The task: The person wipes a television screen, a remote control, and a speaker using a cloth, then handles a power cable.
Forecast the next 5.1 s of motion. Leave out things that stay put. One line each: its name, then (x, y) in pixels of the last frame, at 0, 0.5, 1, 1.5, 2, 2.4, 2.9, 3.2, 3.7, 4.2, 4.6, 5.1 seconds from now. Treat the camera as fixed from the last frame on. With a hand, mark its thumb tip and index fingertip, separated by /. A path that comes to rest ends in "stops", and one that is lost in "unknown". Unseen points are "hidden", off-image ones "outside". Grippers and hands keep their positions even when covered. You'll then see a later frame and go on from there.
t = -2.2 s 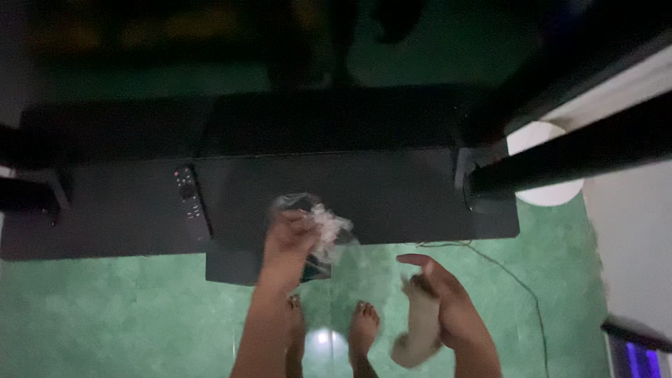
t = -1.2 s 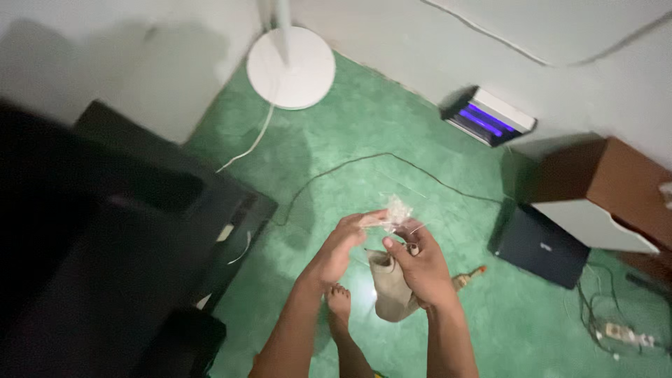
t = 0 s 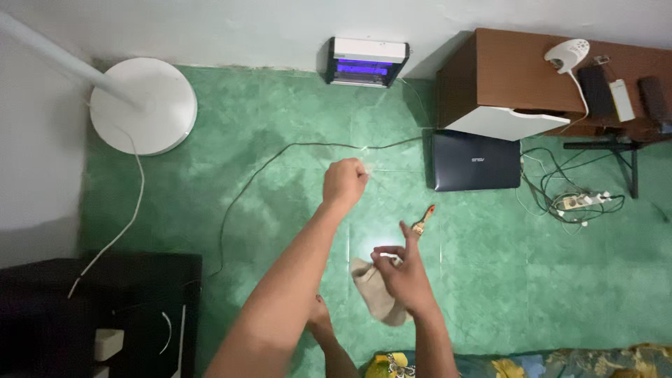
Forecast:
beige cloth: (376, 292) (337, 287) outside outside outside outside outside outside outside outside outside outside
crumpled clear plastic wrap: (363, 166) (366, 196) stops
left hand: (366, 175)/(361, 176) (307, 279)/(320, 273) outside outside outside outside outside outside outside outside outside outside
right hand: (376, 256)/(402, 226) (365, 254)/(343, 253) outside outside outside outside outside outside outside outside outside outside

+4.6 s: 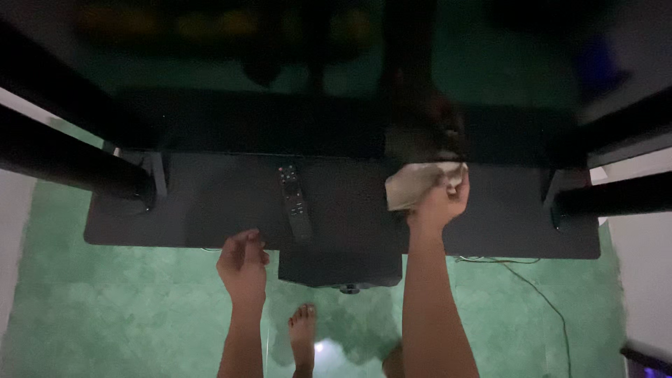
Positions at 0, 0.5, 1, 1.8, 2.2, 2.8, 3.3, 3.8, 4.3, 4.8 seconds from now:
beige cloth: (418, 184) (347, 189) (444, 245) (460, 254) (457, 254) (454, 254) (450, 236) (437, 182) (346, 206) (462, 248)
left hand: (254, 239)/(259, 238) (302, 216)/(304, 205) (425, 173)/(420, 170) (412, 169)/(412, 169) (409, 170)/(411, 170) (411, 169)/(414, 168) (410, 168)/(411, 166) (312, 214)/(305, 206) (284, 219)/(272, 212) (472, 208)/(465, 192)
right hand: (442, 178)/(457, 171) (379, 171)/(393, 162) (482, 227)/(477, 221) (498, 240)/(495, 229) (493, 237)/(492, 230) (490, 240)/(488, 231) (489, 214)/(482, 209) (455, 170)/(471, 158) (368, 182)/(375, 169) (490, 227)/(488, 210)

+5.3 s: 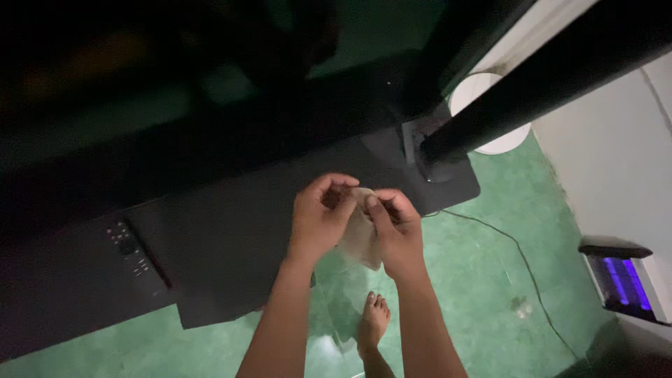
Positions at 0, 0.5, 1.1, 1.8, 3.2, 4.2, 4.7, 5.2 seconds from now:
beige cloth: (360, 229) (383, 179) (395, 134) (393, 134) (388, 134) (405, 133) (396, 131) (355, 148)
left hand: (357, 191)/(357, 184) (378, 155)/(378, 147) (382, 155)/(390, 136) (380, 160)/(385, 148) (374, 151)/(380, 141) (401, 143)/(406, 135) (387, 149)/(388, 141) (342, 166)/(349, 158)
right hand: (373, 201)/(369, 198) (392, 151)/(387, 150) (409, 132)/(401, 127) (410, 127)/(400, 139) (403, 132)/(395, 143) (418, 127)/(415, 123) (412, 125)/(397, 134) (370, 143)/(365, 157)

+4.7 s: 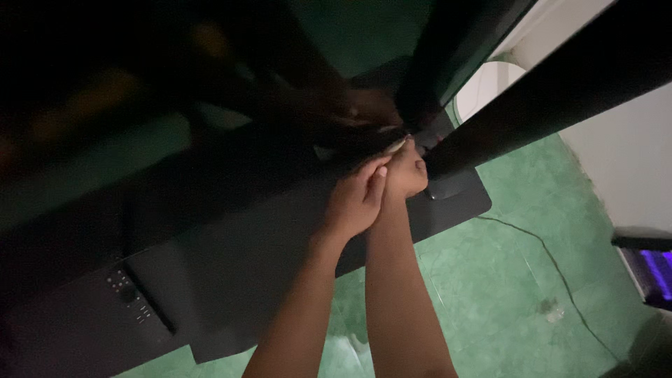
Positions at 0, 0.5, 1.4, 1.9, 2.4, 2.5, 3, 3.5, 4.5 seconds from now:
beige cloth: (394, 147) (352, 169) (243, 212) (237, 216) (290, 197) (301, 192) (329, 185) (312, 188) (391, 158)
left hand: (384, 171)/(385, 159) (337, 194)/(346, 182) (216, 242)/(235, 228) (212, 245)/(229, 230) (272, 221)/(283, 211) (282, 217)/(295, 203) (313, 211)/(321, 199) (298, 215)/(303, 204) (390, 180)/(384, 169)
right hand: (411, 138)/(396, 148) (369, 160)/(364, 175) (261, 196)/(264, 205) (256, 199)/(257, 210) (306, 181)/(305, 194) (320, 177)/(320, 189) (350, 171)/(349, 189) (331, 174)/(327, 189) (405, 148)/(399, 163)

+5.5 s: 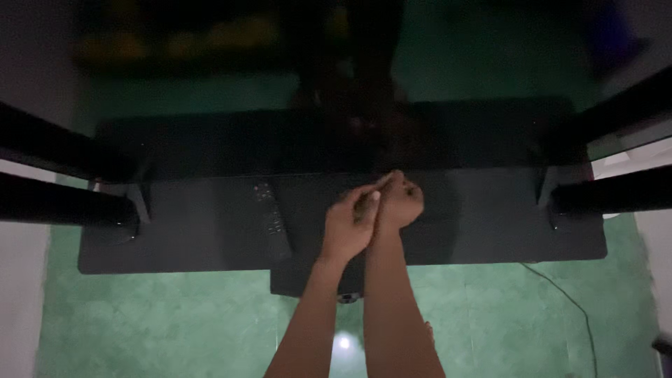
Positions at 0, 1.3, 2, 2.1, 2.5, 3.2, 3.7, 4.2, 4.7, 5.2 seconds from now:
beige cloth: (383, 181) (350, 181) (261, 181) (254, 184) (271, 183) (286, 182) (212, 187) (145, 197) (133, 202) (131, 201)
left hand: (378, 195)/(374, 186) (338, 195)/(340, 187) (240, 191)/(245, 184) (232, 193)/(239, 185) (253, 194)/(257, 186) (268, 191)/(269, 183) (185, 205)/(188, 196) (124, 223)/(129, 213) (108, 233)/(113, 223) (124, 235)/(124, 219)
right hand: (399, 175)/(389, 190) (368, 174)/(361, 190) (281, 171)/(273, 186) (276, 170)/(268, 182) (293, 175)/(284, 192) (306, 171)/(295, 182) (242, 171)/(234, 185) (173, 176)/(171, 190) (157, 177)/(169, 187) (149, 181)/(157, 177)

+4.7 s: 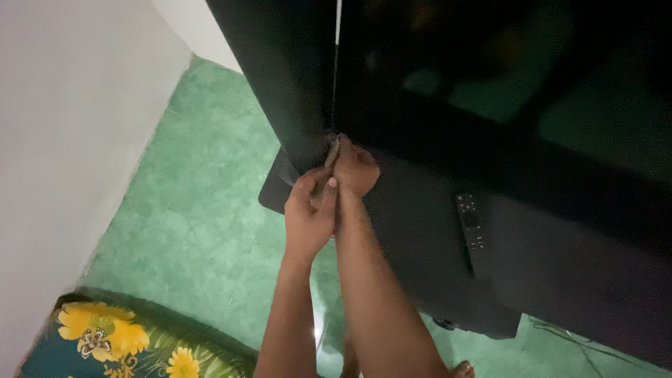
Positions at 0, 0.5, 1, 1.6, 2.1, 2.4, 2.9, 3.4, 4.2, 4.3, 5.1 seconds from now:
beige cloth: (332, 155) (337, 155) (337, 152) (370, 172) (439, 251) (519, 291) (583, 248) (427, 198) (354, 195) (344, 180) (325, 141)
black remote control: (472, 233) (472, 233) (472, 233) (472, 233) (472, 233) (472, 233) (450, 216) (380, 264) (321, 274) (287, 263) (225, 181)
left hand: (333, 180)/(327, 171) (352, 188)/(344, 171) (355, 187)/(342, 166) (389, 204)/(379, 182) (436, 231)/(433, 214) (512, 254)/(506, 249) (447, 218)/(409, 209) (377, 260)/(347, 258) (317, 267)/(307, 256) (295, 252)/(288, 237) (275, 163)/(253, 170)
right hand: (346, 139)/(344, 151) (345, 141)/(343, 139) (343, 138)/(337, 148) (375, 163)/(376, 158) (467, 228)/(453, 230) (536, 290)/(531, 274) (609, 253)/(624, 243) (434, 197)/(460, 192) (357, 180)/(371, 166) (345, 178)/(353, 159) (328, 159)/(328, 128)

